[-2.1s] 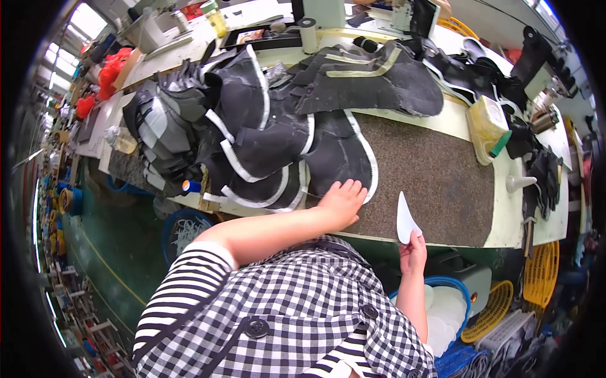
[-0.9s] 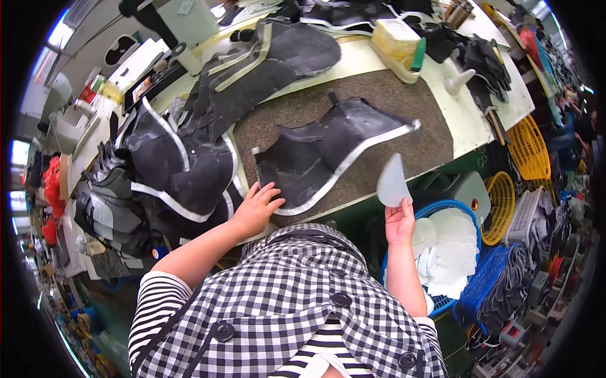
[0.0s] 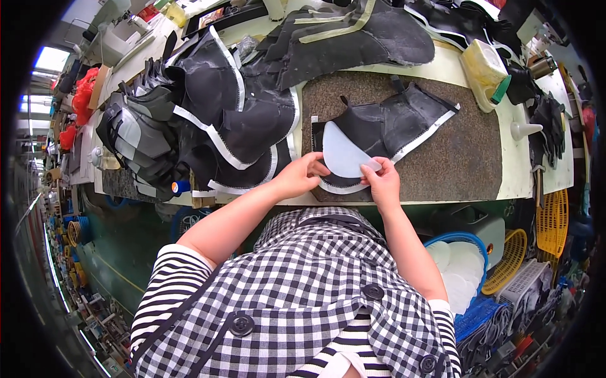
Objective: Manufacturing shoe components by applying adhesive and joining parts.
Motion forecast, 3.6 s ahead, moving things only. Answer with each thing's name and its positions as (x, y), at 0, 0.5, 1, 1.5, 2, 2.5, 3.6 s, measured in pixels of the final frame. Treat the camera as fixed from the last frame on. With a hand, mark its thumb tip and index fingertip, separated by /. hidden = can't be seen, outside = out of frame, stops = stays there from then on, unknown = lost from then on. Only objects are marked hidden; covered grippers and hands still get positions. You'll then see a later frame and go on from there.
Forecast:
pale blue half-moon toe stiffener: (345, 154) (382, 150) (351, 156) (358, 149) (384, 158) (345, 174) (345, 176)
left hand: (321, 182)/(325, 157) (323, 170)/(323, 170) (326, 170)/(321, 167) (317, 162)/(309, 155) (335, 194)/(338, 174) (328, 174)/(321, 164) (328, 176)/(319, 161)
right hand: (364, 165)/(370, 160) (392, 162)/(391, 156) (373, 167)/(373, 163) (380, 164)/(379, 160) (390, 165)/(390, 160) (365, 179)/(368, 172) (364, 182)/(367, 173)

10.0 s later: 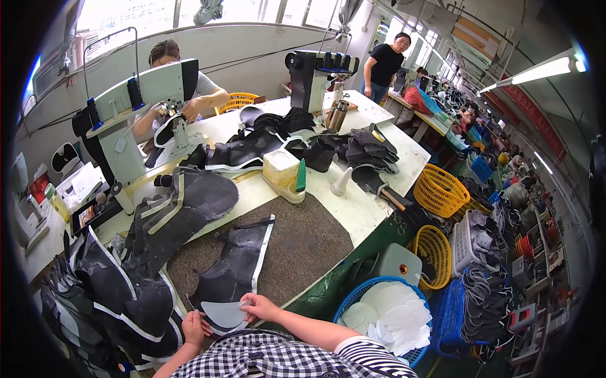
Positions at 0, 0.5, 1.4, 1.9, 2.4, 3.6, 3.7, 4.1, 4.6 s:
pale blue half-moon toe stiffener: (224, 314) (223, 315) (248, 280) (250, 296) (227, 305) (231, 312) stops
right hand: (241, 307)/(240, 304) (241, 308)/(240, 304) (261, 289)/(260, 286) (262, 305)/(259, 302) (243, 303)/(244, 300) (245, 305)/(246, 302) stops

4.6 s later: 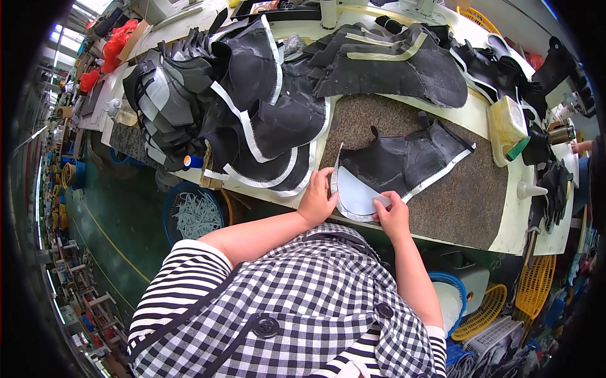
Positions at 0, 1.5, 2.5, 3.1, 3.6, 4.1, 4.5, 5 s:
black shoe upper with white edging: (404, 163) (410, 165) (416, 162) (383, 149) (390, 150) (388, 148) (404, 152) (404, 152)
pale blue half-moon toe stiffener: (358, 196) (369, 202) (358, 179) (320, 163) (329, 170) (327, 165) (346, 157) (346, 157)
left hand: (337, 194)/(330, 169) (349, 219)/(369, 201) (332, 176)/(351, 181) (297, 179)/(306, 175) (308, 196)/(326, 185) (315, 184)/(332, 176) (349, 194)/(377, 183) (422, 344)/(443, 343)
right hand: (376, 202)/(380, 199) (395, 208)/(396, 200) (384, 302)/(386, 297) (415, 322)/(421, 323) (426, 325)/(434, 325) (424, 332)/(424, 332) (418, 367)/(417, 370) (404, 370)/(408, 370)

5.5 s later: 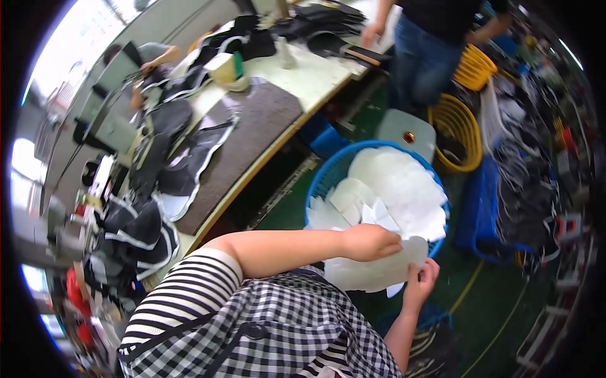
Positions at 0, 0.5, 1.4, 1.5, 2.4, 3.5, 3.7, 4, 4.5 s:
black shoe upper with white edging: (191, 165) (191, 165) (191, 165) (191, 165) (191, 165) (191, 165) (193, 170) (217, 158) (201, 165)
pale blue half-moon toe stiffener: (172, 204) (172, 204) (172, 204) (172, 204) (172, 204) (172, 204) (172, 204) (203, 129) (184, 132)
bunch of white stiffener sheets: (374, 265) (343, 231) (329, 192) (336, 194) (420, 222) hidden hidden hidden hidden
white notched heel stiffener: hidden (354, 227) (360, 217) (357, 248) (409, 285) (360, 262) (350, 258) (304, 221) (228, 194)
left hand: (396, 251)/(388, 249) (344, 196)/(346, 200) (283, 150)/(289, 157) (288, 152)/(295, 159) (304, 222)/(305, 220) (217, 162)/(225, 162) (216, 151)/(226, 152) (228, 171)/(233, 181) (206, 185)/(213, 183)
right hand: (411, 265)/(420, 259) (370, 222)/(374, 224) (378, 196)/(379, 201) (361, 204)/(359, 199) (424, 243)/(419, 248) (309, 254)/(312, 249) (317, 245)/(318, 248) (304, 211)/(303, 212) (228, 185)/(230, 182)

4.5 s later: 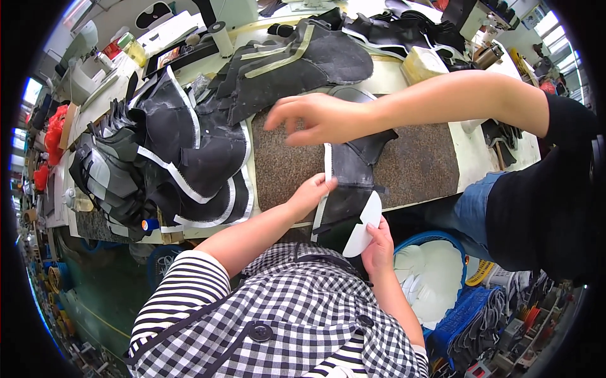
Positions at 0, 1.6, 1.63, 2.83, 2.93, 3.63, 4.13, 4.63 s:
black shoe upper with white edging: (352, 163) (355, 158) (355, 158) (357, 162) (355, 161) (333, 168) (320, 169) (324, 168)
pale blue half-moon toe stiffener: (351, 95) (348, 121) (348, 121) (346, 115) (346, 116) (325, 126) (306, 130) (313, 130)
white notched heel stiffener: (365, 225) (354, 189) (354, 189) (347, 176) (347, 181) (330, 214) (315, 209) (316, 210)
left hand: (335, 181)/(338, 181) (334, 192)/(346, 191) (334, 192)/(346, 191) (334, 189)/(341, 180) (336, 196)/(340, 186) (326, 223)/(326, 210) (320, 228)/(319, 216) (317, 215)/(318, 216)
right hand: (375, 221)/(373, 213) (353, 199)/(362, 189) (353, 199)/(362, 189) (364, 199)/(382, 176) (354, 201)/(379, 169) (340, 226)/(344, 216) (327, 215)/(332, 213) (327, 218)/(332, 216)

